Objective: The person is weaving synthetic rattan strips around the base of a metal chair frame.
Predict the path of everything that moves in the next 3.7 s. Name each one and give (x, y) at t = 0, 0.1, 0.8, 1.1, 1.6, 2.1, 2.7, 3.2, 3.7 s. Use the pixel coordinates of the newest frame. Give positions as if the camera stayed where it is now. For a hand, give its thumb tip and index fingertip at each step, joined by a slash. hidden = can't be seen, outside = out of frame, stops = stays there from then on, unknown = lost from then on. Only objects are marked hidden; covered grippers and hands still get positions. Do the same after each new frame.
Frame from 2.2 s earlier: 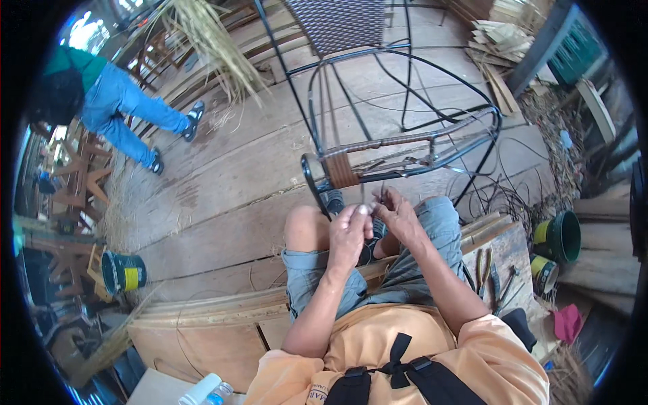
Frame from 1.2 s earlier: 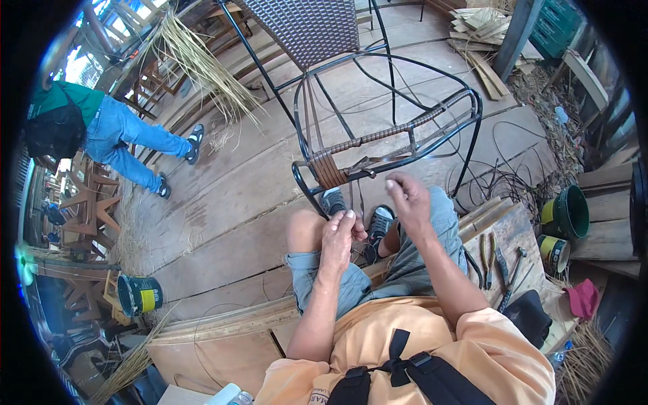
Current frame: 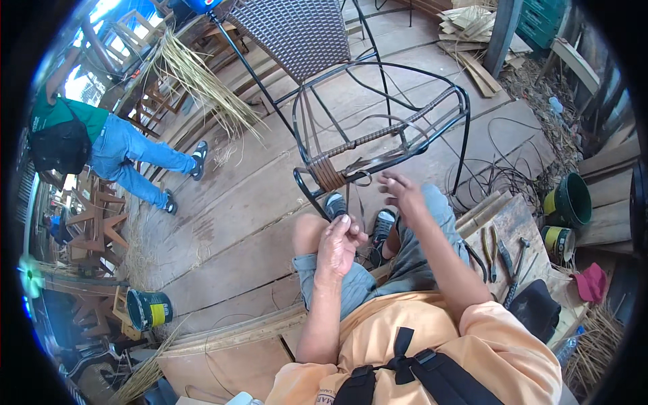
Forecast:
long brown synthetic rattan strip: (347, 202) (347, 202) (355, 180) (362, 193) (350, 186) (356, 191) (352, 230) (353, 208) (330, 248)
left hand: (345, 218)/(352, 221) (342, 217)/(349, 220) (317, 195)/(323, 202) (316, 193)/(321, 201) (327, 209)/(334, 212) (342, 218)/(350, 218) (354, 257)/(359, 267) (358, 220)/(353, 213) (315, 290)/(320, 296)
right hand: (393, 177)/(387, 171) (382, 188)/(381, 177) (368, 198)/(369, 194) (372, 225)/(379, 234) (384, 175)/(378, 184) (399, 207)/(396, 202) (375, 203)/(368, 211) (355, 295)/(355, 292) (338, 250)/(331, 253)

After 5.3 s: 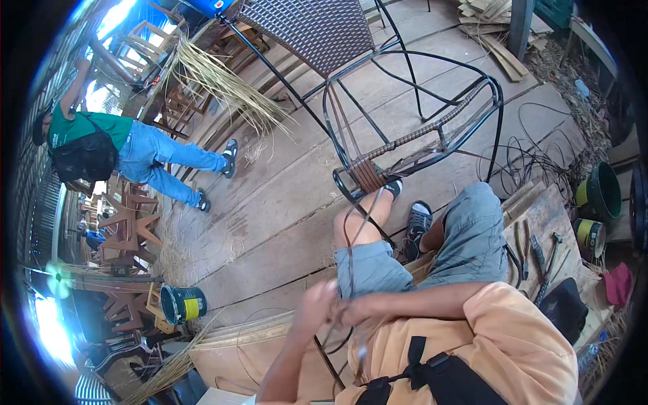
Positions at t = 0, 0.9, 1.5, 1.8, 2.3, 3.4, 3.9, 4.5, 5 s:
long brown synthetic rattan strip: (350, 268) (309, 289) (326, 283) (315, 280) (312, 278) (310, 264) (351, 232) (369, 220) (371, 215)
left hand: (330, 290)/(328, 294) (287, 329)/(286, 332) (317, 265)/(304, 266) (312, 286)/(313, 295) (288, 282)/(286, 280) (263, 346)/(261, 341) (351, 241)/(347, 237) (362, 244)/(365, 256) (365, 234)/(369, 242)
right hand: (339, 330)/(326, 325) (334, 275)/(326, 271) (338, 336)/(339, 331) (348, 315)/(338, 310) (337, 297)/(338, 298) (324, 261)/(321, 263) (328, 273)/(331, 273) (406, 187)/(400, 187) (410, 182)/(408, 177)

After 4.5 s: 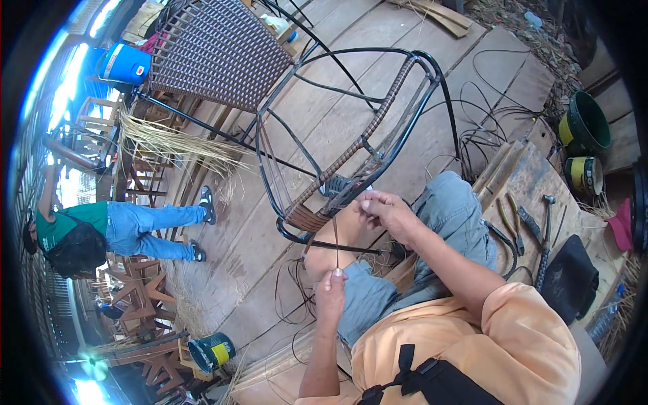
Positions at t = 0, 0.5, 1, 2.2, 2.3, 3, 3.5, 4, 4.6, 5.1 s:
long brown synthetic rattan strip: (336, 248) (335, 244) (346, 238) (295, 311) (296, 312) (292, 318) (292, 314) (287, 318) (296, 312) (292, 309)
left hand: (338, 271)/(345, 279) (337, 262)/(344, 267) (335, 226)/(344, 227) (349, 247)/(351, 247) (351, 247)/(353, 246) (354, 248)/(354, 247) (326, 331)/(329, 330) (310, 357)/(308, 350) (316, 263)/(333, 270) (323, 263)/(339, 269)
right hand: (362, 207)/(357, 208) (363, 202)/(360, 197) (359, 271)/(353, 262) (369, 175)/(368, 166) (372, 171)/(371, 164) (362, 249)/(363, 230) (356, 306)/(329, 284) (302, 376)/(291, 372) (380, 203)/(377, 202) (360, 198)/(361, 194)

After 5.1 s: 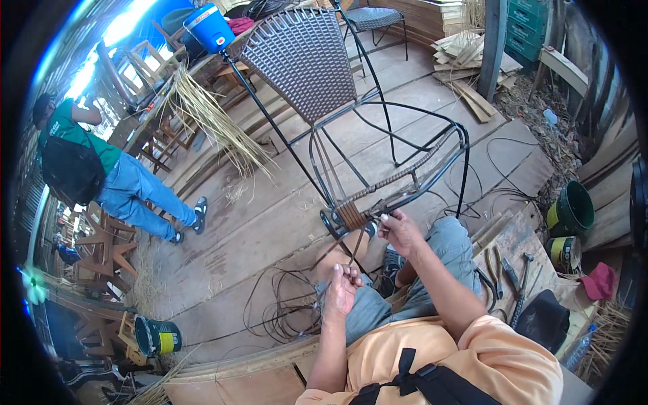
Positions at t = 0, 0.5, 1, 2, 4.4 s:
long brown synthetic rattan strip: (289, 302) (287, 304) (280, 308) (288, 304) (323, 275)
left hand: (333, 265)/(345, 274) (322, 252)/(337, 267) (284, 303)/(301, 311) (335, 296)/(335, 289) (286, 297)/(283, 279)
right hand: (382, 217)/(382, 215) (382, 251)/(382, 259) (367, 270)/(370, 271) (396, 214)/(392, 209) (256, 339)/(255, 330)

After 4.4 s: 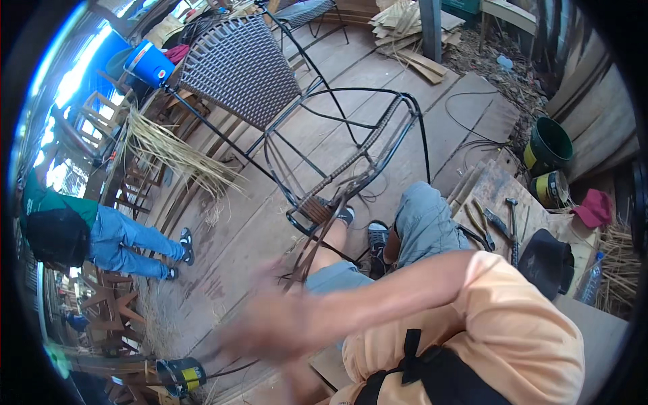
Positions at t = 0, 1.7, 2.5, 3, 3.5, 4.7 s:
long brown synthetic rattan strip: (299, 271) (278, 320) (279, 306) stops
left hand: (272, 301)/(266, 284) outside (261, 335)/(261, 325) (307, 321)/(302, 324) (312, 318)/(309, 307) (318, 324)/(312, 309)
right hand: (249, 346)/(247, 338) (267, 317)/(265, 305) (366, 242)/(363, 242) (315, 299)/(302, 288) outside (249, 402)/(246, 395)

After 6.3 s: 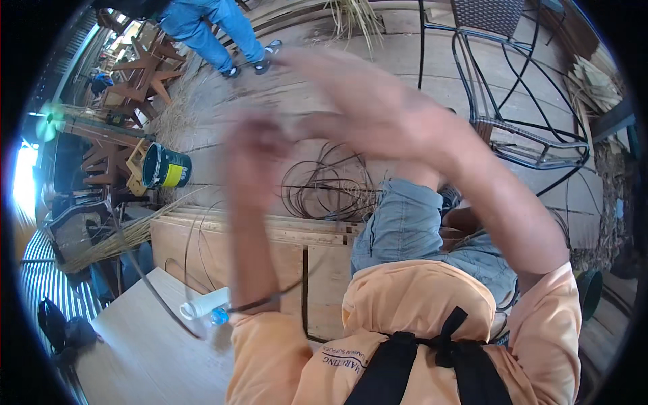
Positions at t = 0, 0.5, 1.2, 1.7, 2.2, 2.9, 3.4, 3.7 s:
long brown synthetic rattan strip: (324, 187) (336, 175) (356, 168) (373, 160) (386, 148) (365, 165) (364, 171) (354, 178)
left hand: (253, 122)/(259, 119) (313, 205)/(309, 213) (436, 196)/(431, 195) (483, 161)/(480, 142) (481, 158)/(484, 148) (485, 147)/(473, 154) (473, 140)/(475, 137) (469, 123)/(473, 114)
right hand: (287, 116)/(279, 58) (438, 99)/(441, 104) (475, 154)/(466, 146) (474, 138)/(468, 153) (464, 151)/(458, 153) (472, 165)/(463, 167) (481, 196)/(469, 197) (478, 214)/(466, 213)

